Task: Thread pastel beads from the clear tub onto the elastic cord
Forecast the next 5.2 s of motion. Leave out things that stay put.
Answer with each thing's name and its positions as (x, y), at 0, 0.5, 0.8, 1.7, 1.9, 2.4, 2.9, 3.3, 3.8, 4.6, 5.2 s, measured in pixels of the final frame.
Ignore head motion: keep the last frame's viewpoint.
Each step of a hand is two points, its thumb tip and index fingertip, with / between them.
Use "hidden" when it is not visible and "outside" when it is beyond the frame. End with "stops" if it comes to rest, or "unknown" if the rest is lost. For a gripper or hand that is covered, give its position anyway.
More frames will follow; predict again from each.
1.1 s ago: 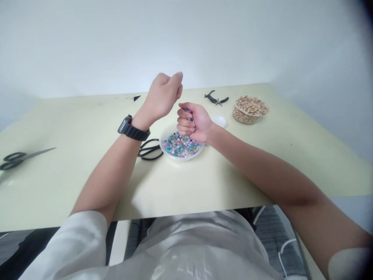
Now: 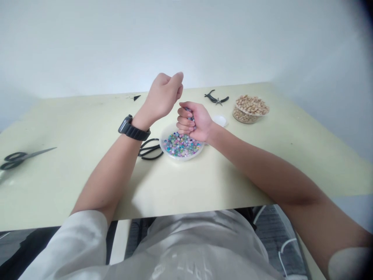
left hand: (185, 75)/(172, 98) (185, 76)/(172, 97) (184, 75)/(171, 97) (185, 75)/(172, 98) (184, 75)/(171, 98) (185, 75)/(171, 98) (185, 75)/(171, 98) (186, 76)/(171, 98) (186, 76)/(171, 97) (185, 75)/(173, 97) (178, 67)/(168, 95)
right hand: (179, 104)/(192, 114) (179, 105)/(193, 115) (179, 106)/(193, 114) (179, 106)/(193, 115) (178, 106)/(192, 115) (178, 106)/(192, 114) (178, 106)/(192, 114) (178, 106)/(192, 114) (178, 106)/(192, 114) (176, 107)/(191, 116) (174, 108)/(188, 121)

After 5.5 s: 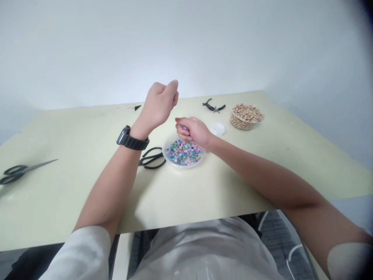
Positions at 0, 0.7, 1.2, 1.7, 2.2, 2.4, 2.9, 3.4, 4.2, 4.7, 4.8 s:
handful of pastel beads: (185, 128) (187, 129) (190, 130) (193, 128) (193, 128) (192, 126) (192, 124) (192, 124) (189, 129) (185, 132) (185, 132)
left hand: (182, 75)/(169, 104) (183, 87)/(170, 107) (194, 102)/(177, 116) (196, 91)/(186, 114) (191, 91)/(185, 114) (191, 90)/(185, 114) (189, 91)/(188, 118) (192, 94)/(190, 115) (192, 95)/(195, 111) (192, 100)/(193, 116) (194, 98)/(192, 117)
right hand: (175, 120)/(189, 133) (176, 119)/(189, 132) (178, 121)/(188, 128) (184, 115)/(193, 123) (184, 112)/(193, 123) (183, 111)/(192, 122) (184, 111)/(194, 121) (184, 110)/(193, 121) (184, 106)/(190, 119) (182, 110)/(184, 123) (182, 111)/(183, 123)

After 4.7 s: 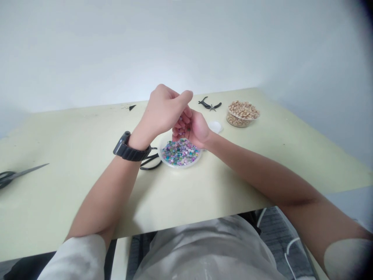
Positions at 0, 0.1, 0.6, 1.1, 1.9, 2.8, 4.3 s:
left hand: (189, 97)/(189, 114) (190, 95)/(189, 115) (184, 88)/(188, 118) (189, 102)/(191, 120) (185, 111)/(191, 124) (192, 109)/(194, 123) (195, 117)/(192, 127)
right hand: (178, 108)/(181, 122) (178, 109)/(180, 121) (177, 112)/(181, 124) (177, 115)/(181, 125) (177, 116)/(182, 123) (177, 110)/(179, 125) (175, 108)/(170, 124)

